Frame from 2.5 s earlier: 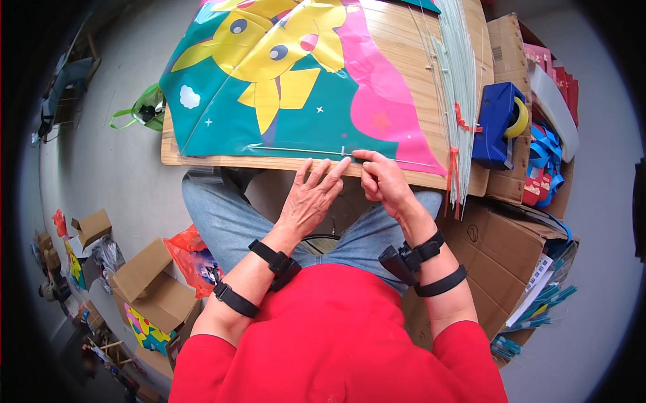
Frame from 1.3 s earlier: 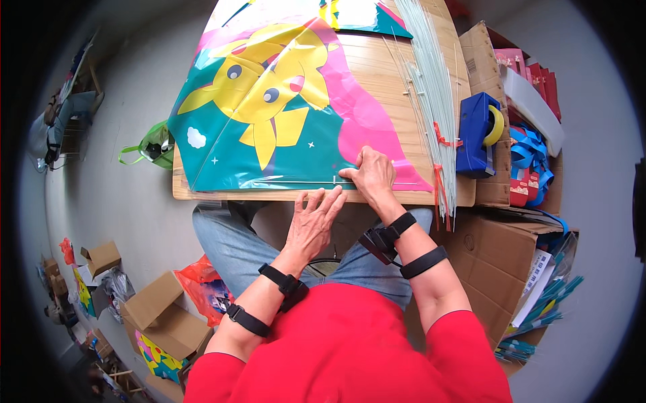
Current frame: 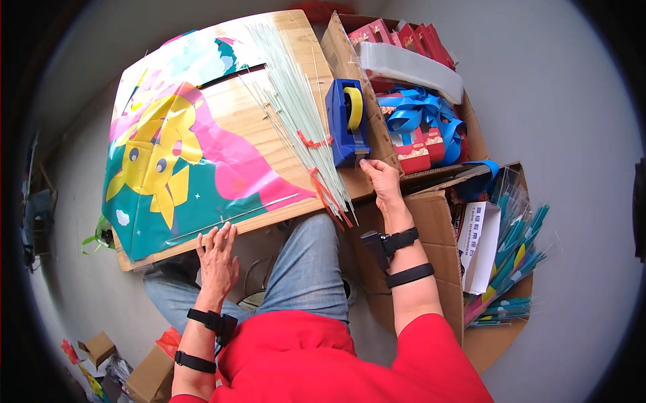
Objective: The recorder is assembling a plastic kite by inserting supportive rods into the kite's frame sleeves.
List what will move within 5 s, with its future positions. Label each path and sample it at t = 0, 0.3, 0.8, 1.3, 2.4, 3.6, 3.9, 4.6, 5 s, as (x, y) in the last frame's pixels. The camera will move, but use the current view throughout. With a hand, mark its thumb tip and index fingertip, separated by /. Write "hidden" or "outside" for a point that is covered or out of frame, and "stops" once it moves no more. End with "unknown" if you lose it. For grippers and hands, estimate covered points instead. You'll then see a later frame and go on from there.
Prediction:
piece of clear tape: (361, 158) (367, 155) (241, 213) (224, 218) hidden (227, 220) hidden hidden hidden
left hand: (234, 262)/(233, 227) (237, 258)/(236, 225) (230, 257)/(231, 235) (221, 258)/(221, 237) (221, 260)/(228, 242) (223, 260)/(230, 231) (225, 260)/(230, 230) (201, 263)/(172, 240) (176, 270)/(156, 244)
right hand: (360, 160)/(360, 163) (365, 155)/(369, 159) (259, 213)/(246, 217) (239, 221)/(228, 220) unknown

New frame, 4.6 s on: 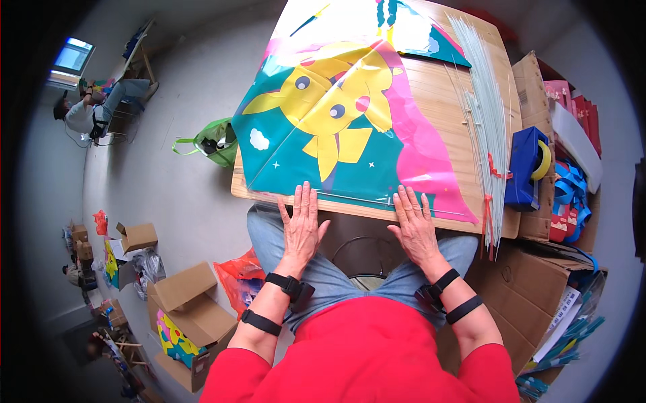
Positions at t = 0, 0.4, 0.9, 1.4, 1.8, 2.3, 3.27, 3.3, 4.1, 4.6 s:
Pikachu-print plastic kite: (338, 131) (339, 130) (342, 127) (332, 140) (298, 148) (267, 166) (292, 179) (291, 180) (323, 132) (369, 125)
left hand: (328, 223)/(312, 188) (293, 216)/(288, 183) (339, 225)/(346, 193) (329, 224)/(301, 201) (269, 210)/(268, 198) (219, 228)/(221, 214) (205, 216)/(206, 208) (206, 217)/(206, 210) (416, 147)/(420, 139) (344, 248)/(349, 223)
right hand: (389, 228)/(392, 195) (398, 226)/(398, 194) (423, 230)/(431, 201) (415, 264)/(413, 248) (385, 238)/(386, 220) (388, 168)/(396, 154) (382, 192)/(385, 166) (381, 191)/(385, 165) (428, 151)/(417, 143) (462, 70)/(466, 65)

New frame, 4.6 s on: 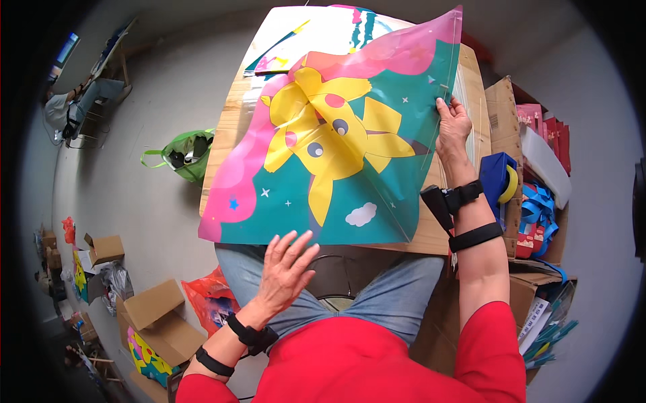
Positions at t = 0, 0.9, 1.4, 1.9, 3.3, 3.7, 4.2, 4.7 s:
Pikachu-print plastic kite: (338, 149) (351, 135) (351, 140) (347, 139) (374, 146) stops
thin white rod with connector: hidden (458, 156) (363, 174) (332, 147) (313, 178) (296, 196) (302, 205) (303, 207)
left hand: (314, 275)/(319, 251) (313, 233)/(310, 200) (298, 218)/(294, 195) (291, 213)/(282, 183) (271, 246)/(270, 220) (262, 240)/(259, 225) (288, 206)/(298, 198) (297, 211)/(299, 201)
right hand: (436, 99)/(441, 94) (449, 210)/(451, 211) (425, 265)/(429, 265) (385, 190)/(387, 189) (380, 231)/(382, 229) (375, 228)/(374, 226) (378, 223)/(376, 215) (325, 213)/(327, 209)

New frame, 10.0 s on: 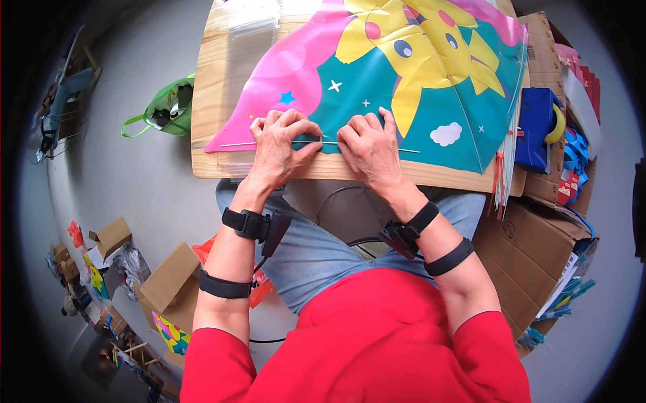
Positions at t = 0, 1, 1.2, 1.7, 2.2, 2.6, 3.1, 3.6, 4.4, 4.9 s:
left hand: (317, 148)/(315, 137) (318, 148)/(315, 136) (318, 147)/(315, 137) (314, 148)/(313, 136) (314, 151)/(313, 130) (314, 154)/(312, 121) (314, 155)/(314, 127) (318, 155)/(320, 134) stops

